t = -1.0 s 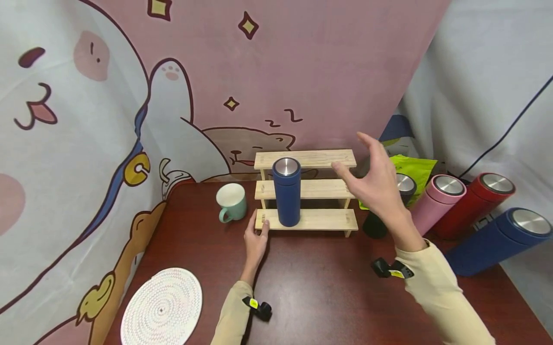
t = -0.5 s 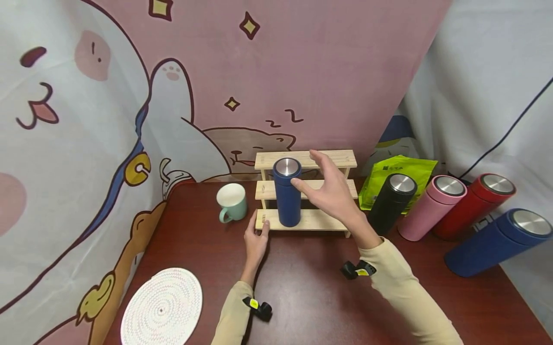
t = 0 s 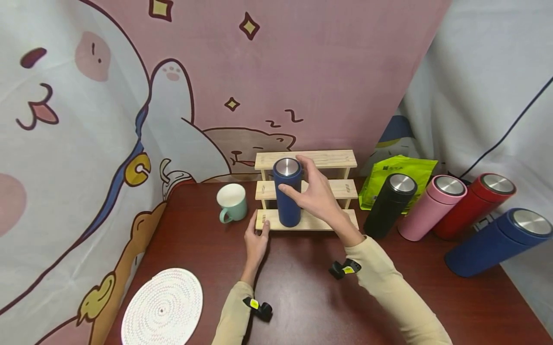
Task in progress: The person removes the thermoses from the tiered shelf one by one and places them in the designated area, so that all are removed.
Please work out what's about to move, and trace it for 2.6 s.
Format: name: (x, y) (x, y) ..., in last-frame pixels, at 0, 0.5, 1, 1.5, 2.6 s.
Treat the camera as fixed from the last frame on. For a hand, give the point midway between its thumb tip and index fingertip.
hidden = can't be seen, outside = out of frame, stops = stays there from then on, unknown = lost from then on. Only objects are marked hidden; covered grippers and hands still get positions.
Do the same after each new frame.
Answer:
dark blue thermos with steel cap: (288, 193) (294, 194) (312, 201) (336, 207) (425, 233)
right hand: (295, 171) (301, 175) (323, 182) (351, 188) (455, 213)

